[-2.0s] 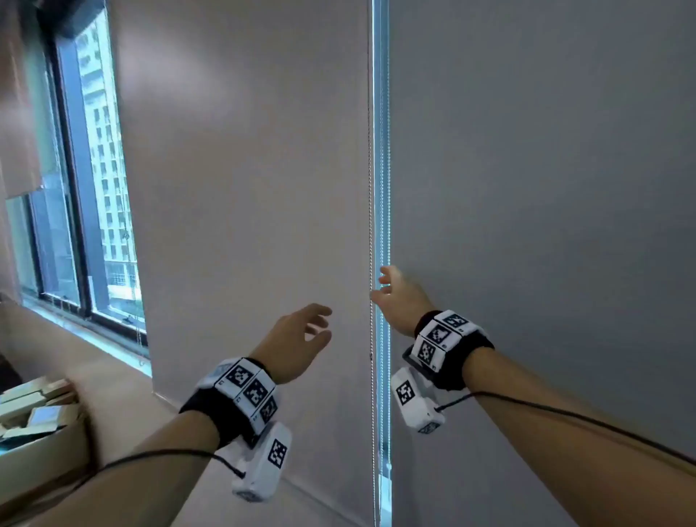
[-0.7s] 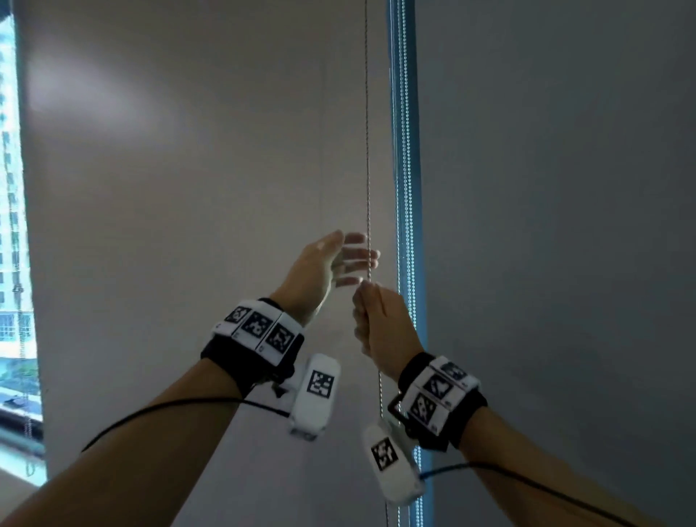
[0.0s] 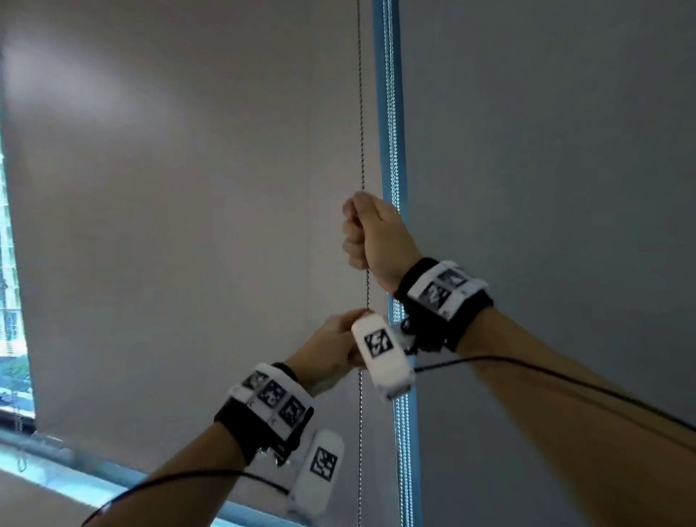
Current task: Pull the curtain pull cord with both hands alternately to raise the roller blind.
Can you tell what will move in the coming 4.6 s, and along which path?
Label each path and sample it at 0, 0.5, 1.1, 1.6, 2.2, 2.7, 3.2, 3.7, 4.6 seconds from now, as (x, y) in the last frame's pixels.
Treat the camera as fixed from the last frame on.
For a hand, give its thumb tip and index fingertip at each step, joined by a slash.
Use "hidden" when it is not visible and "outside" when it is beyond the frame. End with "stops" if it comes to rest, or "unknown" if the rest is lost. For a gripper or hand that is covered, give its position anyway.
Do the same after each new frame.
beaded pull cord loop: (367, 272) (356, 265) (351, 247) (352, 237) (346, 235) (354, 228) (331, 189) (339, 135) (350, 123)
gray-brown roller blind: (201, 234) (197, 210) (199, 198) (194, 163) (202, 122) (199, 102) (191, 1) outside outside
left hand: (376, 327)/(381, 333) (351, 160)/(382, 178) (361, 229)/(365, 248) (335, 294)/(356, 288) (350, 236)/(357, 260) (326, 247)/(348, 252) (341, 146)/(349, 164) (343, 249)/(357, 261) (360, 196)/(378, 205)
right hand: (360, 193)/(349, 213) (351, 313)/(358, 345) (357, 177)/(329, 180) (344, 233)/(331, 262) (359, 254)/(332, 262) (344, 171)/(335, 198) (332, 319)/(322, 331) (330, 119)/(323, 145) (353, 50)/(325, 57)

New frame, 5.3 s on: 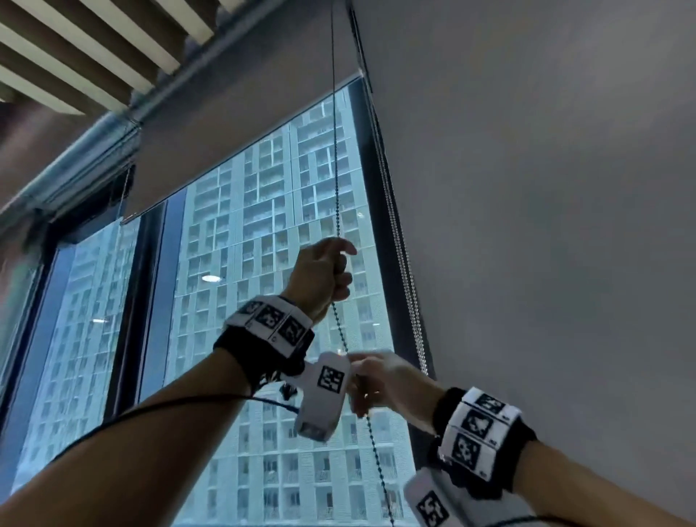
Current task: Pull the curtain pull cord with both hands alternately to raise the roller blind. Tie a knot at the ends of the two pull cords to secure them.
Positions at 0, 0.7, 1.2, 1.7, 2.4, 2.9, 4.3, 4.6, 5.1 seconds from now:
beaded pull cord loop: (338, 244) (350, 207) (344, 187) (355, 190) (351, 220) (342, 271) (336, 306) (348, 303) (355, 358)
gray-brown roller blind: (245, 92) (241, 65) (238, 43) (224, 29) (227, 38) (180, 138) stops
left hand: (336, 249)/(354, 254) (318, 211)/(344, 218) (338, 192)/(361, 193) (333, 243)/(356, 251) (353, 228)/(364, 222) (343, 273)/(357, 277) (332, 316)/(347, 318) (348, 325)/(351, 314) (352, 348)/(397, 334)
right hand: (347, 359)/(333, 376) (353, 209)/(342, 230) (364, 227)/(333, 236) (356, 189)/(340, 202) (349, 251)/(343, 269) (361, 354)/(409, 291) (350, 311)/(342, 325) (338, 306)/(329, 319) (349, 380)/(347, 390)

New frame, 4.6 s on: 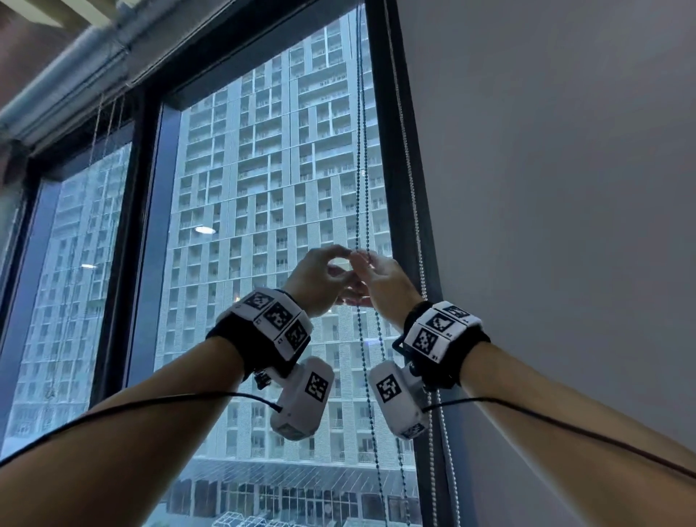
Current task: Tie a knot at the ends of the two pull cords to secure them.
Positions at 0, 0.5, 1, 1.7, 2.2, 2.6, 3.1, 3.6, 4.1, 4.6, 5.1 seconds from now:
beaded pull cord loop: (362, 250) (368, 306) (327, 347) (361, 301) (364, 295) (370, 300) (384, 298) (389, 300) (392, 309) (376, 316) (349, 311)
left hand: (361, 273)/(364, 262) (366, 296)/(416, 283) (351, 420)/(327, 425) (361, 318)/(406, 277) (363, 321)/(404, 295) (363, 318)/(380, 335) (377, 318)/(394, 298) (385, 320)/(409, 266) (380, 324)/(407, 264) (372, 323)/(410, 274) (352, 324)/(384, 262)
right hand: (352, 252)/(340, 266) (358, 329)/(357, 339) (416, 429)/(444, 450) (364, 361)/(376, 385) (370, 315)/(366, 313) (362, 312)/(363, 304) (379, 310)/(376, 324) (375, 308)/(392, 321) (398, 313)/(390, 320) (397, 326)/(396, 322) (448, 329)/(450, 327)

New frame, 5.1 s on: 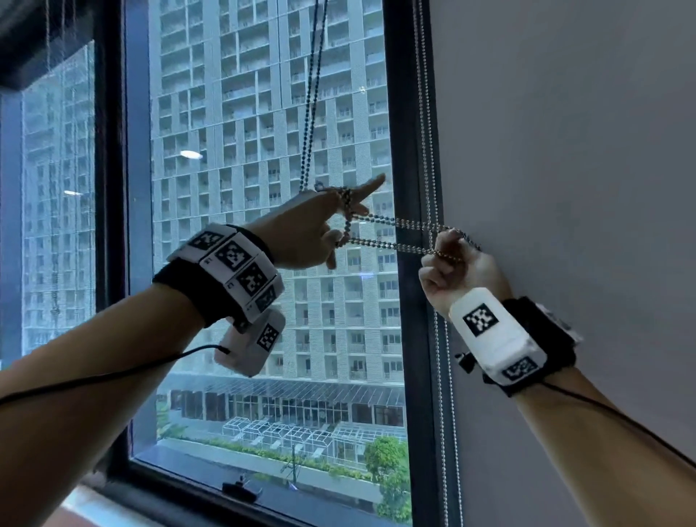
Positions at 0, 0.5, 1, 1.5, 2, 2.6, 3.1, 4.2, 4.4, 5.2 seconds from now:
beaded pull cord loop: (348, 217) (327, 233) (319, 245) (322, 256) (354, 289) (343, 380) (333, 414) (298, 440) (290, 445) (367, 438)
left hand: (350, 230)/(387, 164) (318, 234)/(366, 200) (307, 240)/(352, 250) (330, 228)/(344, 246) (381, 329)/(395, 329) (361, 504)/(344, 486) outside outside outside outside
right hand: (447, 238)/(449, 235) (377, 369)/(380, 351) (379, 302)/(345, 303) (329, 334)/(337, 363) (340, 418)/(352, 445) (371, 504)/outside outside outside outside outside

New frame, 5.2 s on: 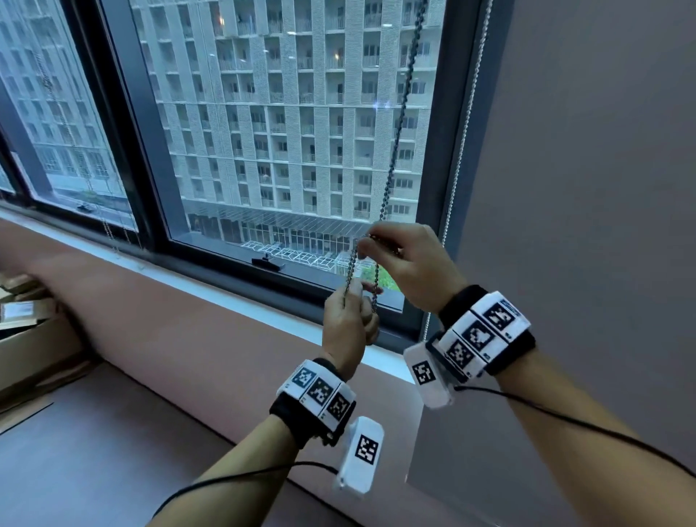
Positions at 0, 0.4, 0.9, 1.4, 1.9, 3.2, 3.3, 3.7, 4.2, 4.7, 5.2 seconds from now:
beaded pull cord loop: (391, 179) (408, 176) (397, 177) (353, 180) (368, 181) (377, 183) (376, 183) (373, 185) (369, 207) stops
left hand: (359, 281)/(374, 291) (380, 275)/(381, 306) (382, 280)/(382, 302) (355, 267)/(356, 295) (353, 262)/(366, 275) (367, 270)/(377, 272) (366, 270)/(373, 278) (364, 269)/(368, 276) (361, 271)/(371, 284) (356, 268)/(364, 279) (362, 273)/(368, 282)
right hand: (360, 238)/(366, 257) (373, 239)/(383, 241) (386, 283)/(357, 283) (385, 277)/(397, 304) (398, 292)/(404, 314) (390, 244)/(389, 258) (389, 245)/(378, 257) (387, 287)/(365, 258) (364, 302)/(373, 298) (376, 301)/(357, 285) (367, 291)/(370, 285)

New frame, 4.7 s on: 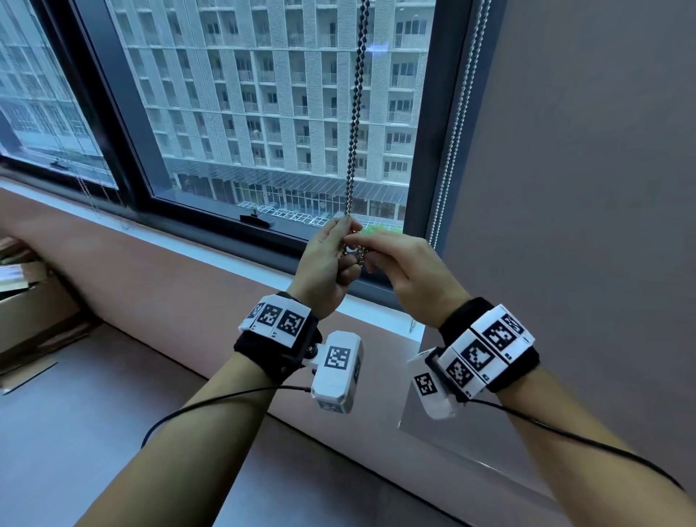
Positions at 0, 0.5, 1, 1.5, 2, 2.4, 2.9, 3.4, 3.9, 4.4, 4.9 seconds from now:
beaded pull cord loop: (353, 147) (359, 146) (366, 151) (371, 148) (379, 147) (375, 150) (372, 151) (362, 149) (355, 149) (353, 157) (346, 158)
left hand: (346, 218)/(355, 230) (353, 224)/(359, 234) (357, 224)/(367, 236) (359, 224)/(371, 237) (363, 225)/(375, 239) (358, 227)/(371, 234) (356, 227)/(370, 235) (347, 224)/(358, 231) (341, 217)/(348, 227) (341, 207)/(351, 219) (337, 212)/(349, 223)
right hand: (368, 253)/(346, 237) (357, 242)/(361, 236) (362, 248)/(369, 250) (361, 243)/(381, 235) (359, 245)/(369, 264) (355, 253)/(359, 247) (378, 239)/(363, 240) (387, 226)/(386, 232) (384, 239)/(381, 231) (370, 275)/(366, 274) (384, 302)/(370, 295)

